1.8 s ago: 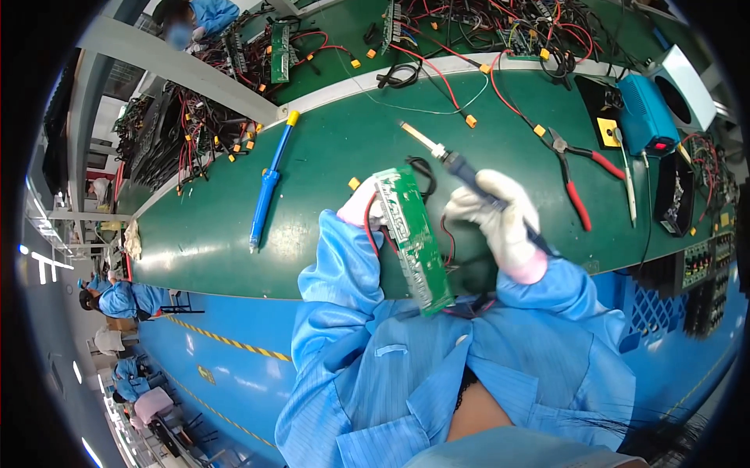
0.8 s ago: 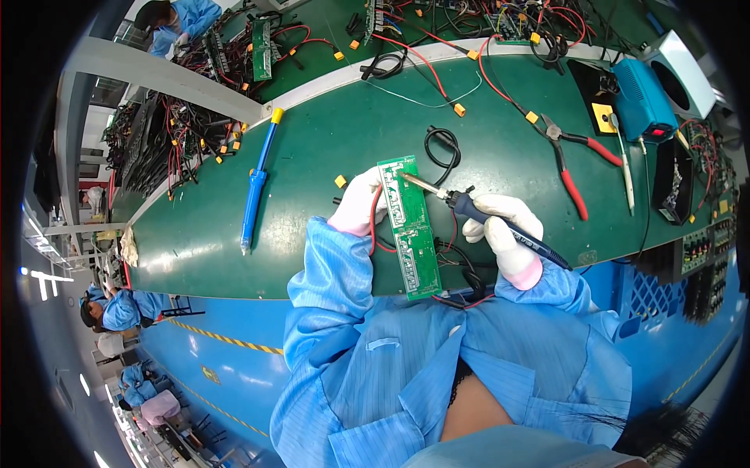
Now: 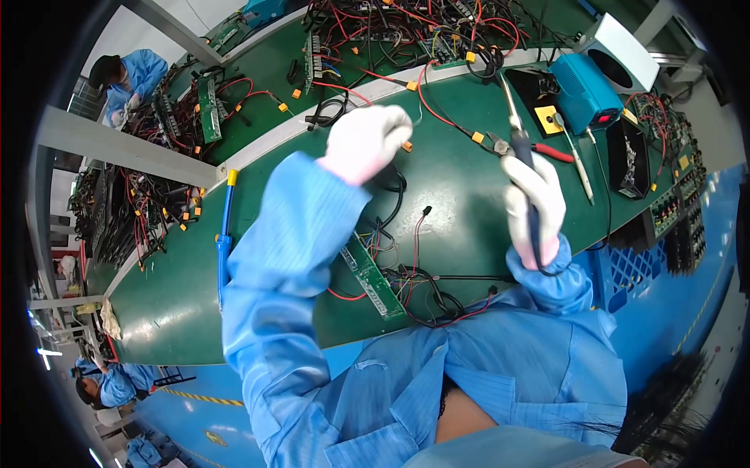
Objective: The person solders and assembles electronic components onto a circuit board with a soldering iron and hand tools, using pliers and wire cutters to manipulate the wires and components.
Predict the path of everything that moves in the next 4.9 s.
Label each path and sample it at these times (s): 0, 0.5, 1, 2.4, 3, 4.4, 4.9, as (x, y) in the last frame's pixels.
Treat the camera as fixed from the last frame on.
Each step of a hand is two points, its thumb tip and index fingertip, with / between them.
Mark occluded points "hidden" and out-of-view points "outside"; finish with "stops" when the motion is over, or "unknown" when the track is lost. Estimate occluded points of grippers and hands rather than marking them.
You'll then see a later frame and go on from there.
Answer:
green circuit board with attached wires: (368, 274) (368, 274) (368, 274) (368, 274) (368, 274) (368, 274) (382, 259)
soldering iron with dark blue handle: (524, 158) (409, 163) (376, 193) (415, 238) (412, 244) (422, 236) (415, 222)
thin silver solder wire: (417, 117) (249, 221) (317, 254) (262, 231) (262, 227) (262, 232) (252, 229)
left hand: (405, 136)/(403, 131) (364, 222)/(368, 216) (345, 249)/(344, 240) (348, 247)/(353, 241) (348, 249)/(350, 246) (352, 238)/(356, 235) (355, 225)/(361, 224)
right hand: (502, 186)/(506, 161) (399, 205)/(399, 181) (377, 220)/(375, 196) (425, 250)/(413, 231) (422, 258)/(410, 237) (435, 241)/(423, 224) (401, 267)/(408, 222)

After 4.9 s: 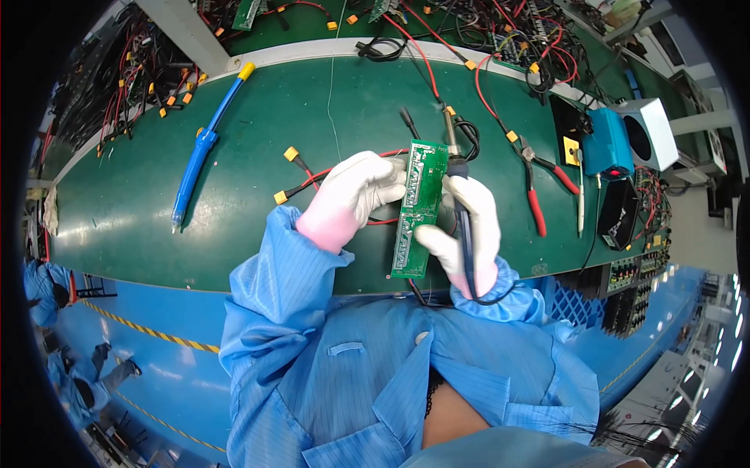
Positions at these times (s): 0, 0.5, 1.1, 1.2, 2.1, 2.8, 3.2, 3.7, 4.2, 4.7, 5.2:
green circuit board with attached wires: (420, 208) (467, 200) (421, 219) (406, 224) (396, 232) (389, 248) (382, 255) (376, 258) stops
soldering iron with dark blue handle: (459, 185) (506, 168) (451, 187) (440, 188) (455, 221) (454, 231) (443, 235) (435, 237) (430, 241) (435, 239) (428, 238)
left hand: (384, 166)/(391, 167) (396, 181)/(398, 159) (392, 188)/(397, 176) (375, 192)/(378, 182) (367, 203)/(353, 165) (345, 230)/(353, 187) (334, 240)/(348, 192) (323, 244)/(334, 197) (321, 247)/(329, 202) (324, 247)/(337, 200) (322, 249)/(323, 198)
right hand: (424, 226)/(453, 182) (465, 209)/(506, 162) (423, 228)/(454, 182) (416, 229)/(437, 190) (463, 223)/(453, 204) (464, 230)/(447, 215) (454, 228)/(433, 217) (446, 229)/(423, 218) (443, 235)/(419, 225) (445, 231)/(421, 221) (440, 230)/(415, 218)

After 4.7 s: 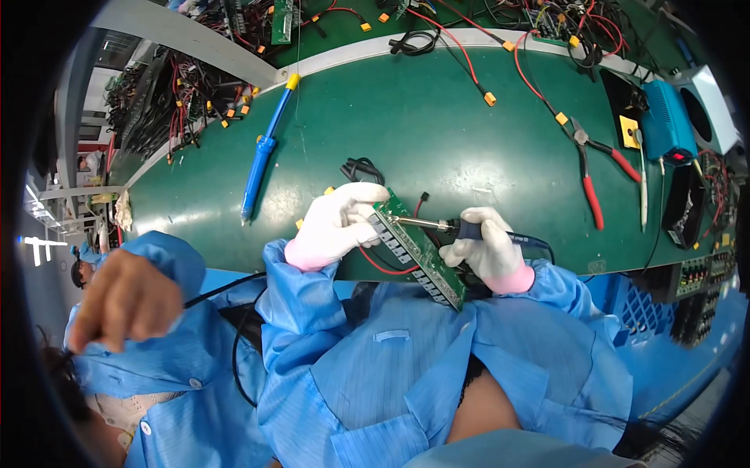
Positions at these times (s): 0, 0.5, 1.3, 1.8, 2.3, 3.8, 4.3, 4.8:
green circuit board with attached wires: (418, 249) (415, 248) (411, 250) (411, 255) (411, 255) (407, 219) (414, 209) (423, 210)
soldering iron with dark blue handle: (477, 232) (469, 230) (466, 233) (466, 238) (465, 237) (440, 215) (441, 212) (466, 221)
left hand: (368, 238)/(382, 194) (369, 240)/(367, 193) (361, 244)/(366, 206) (365, 247)/(366, 209) (361, 249)/(365, 210) (381, 211)/(354, 177) (392, 204)/(370, 167) (392, 199)/(369, 164)
right hand: (487, 223)/(463, 213) (480, 222)/(458, 211) (477, 225)/(453, 215) (477, 230)/(453, 218) (477, 229)/(453, 219) (437, 267)/(427, 218) (444, 259)/(423, 218) (459, 256)/(458, 216)

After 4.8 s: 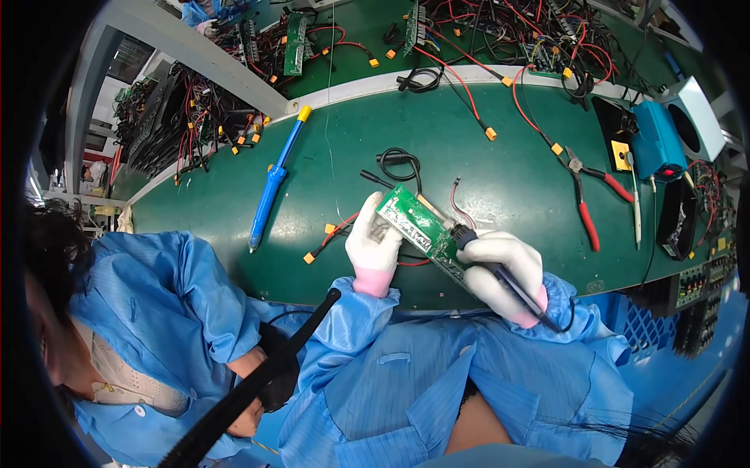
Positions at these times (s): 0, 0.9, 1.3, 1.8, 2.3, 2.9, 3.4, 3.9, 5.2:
green circuit board with attached wires: (430, 238) (430, 237) (431, 237) (431, 230) (481, 206) (487, 213) stops
soldering iron with dark blue handle: (472, 246) (464, 256) (466, 251) (462, 234) (511, 196) (507, 207) (506, 209) (536, 193) (517, 192)
thin silver solder wire: (329, 146) (329, 146) (329, 146) (329, 146) (342, 181) (352, 207) (333, 164) (435, 239) (507, 211)
right hand: (466, 279)/(466, 241) (471, 270)/(458, 241) (469, 270)/(462, 241) (461, 269)/(457, 233) (507, 240)/(503, 199) (511, 244)/(501, 211) (511, 243)/(497, 215) (511, 247)/(519, 203) (487, 239)/(514, 190)

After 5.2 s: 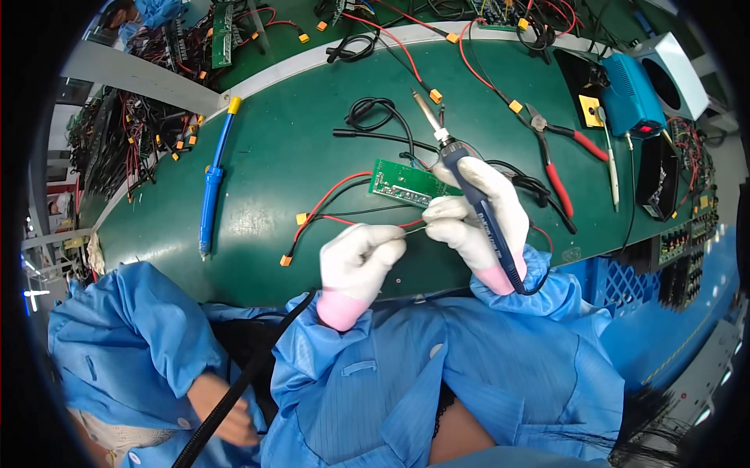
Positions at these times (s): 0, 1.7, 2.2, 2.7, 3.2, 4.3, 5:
soldering iron with dark blue handle: (463, 167) (455, 233) (458, 229) (461, 222) (467, 220) (467, 220) (462, 225)
thin silver solder wire: (415, 229) hidden (348, 210) (313, 173) (318, 169) (318, 158) (320, 158)
right hand: (432, 225)/(458, 165) (458, 247)/(447, 218) (462, 242)/(450, 216) (467, 231)/(454, 207) (474, 227)/(458, 205) (476, 228)/(460, 206) (468, 237)/(453, 211)

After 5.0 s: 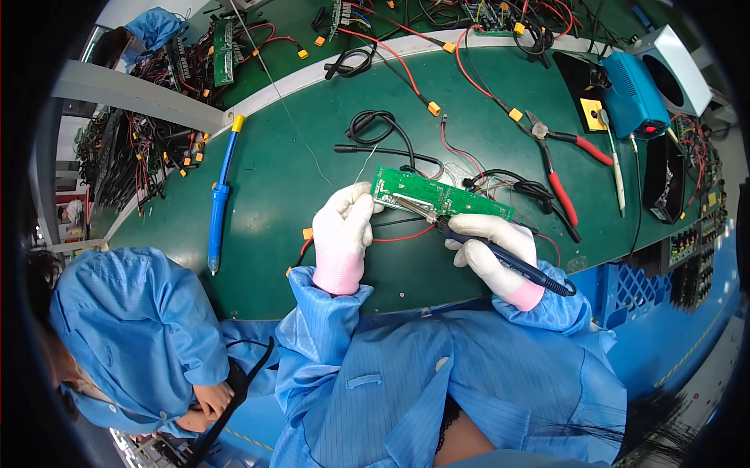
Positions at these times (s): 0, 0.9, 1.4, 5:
soldering iron with dark blue handle: (464, 238) (462, 238) (453, 239) (447, 248)
right hand: (471, 249)/(455, 223) (468, 254)/(455, 227) (461, 256)/(449, 232) (452, 265)/(444, 242)

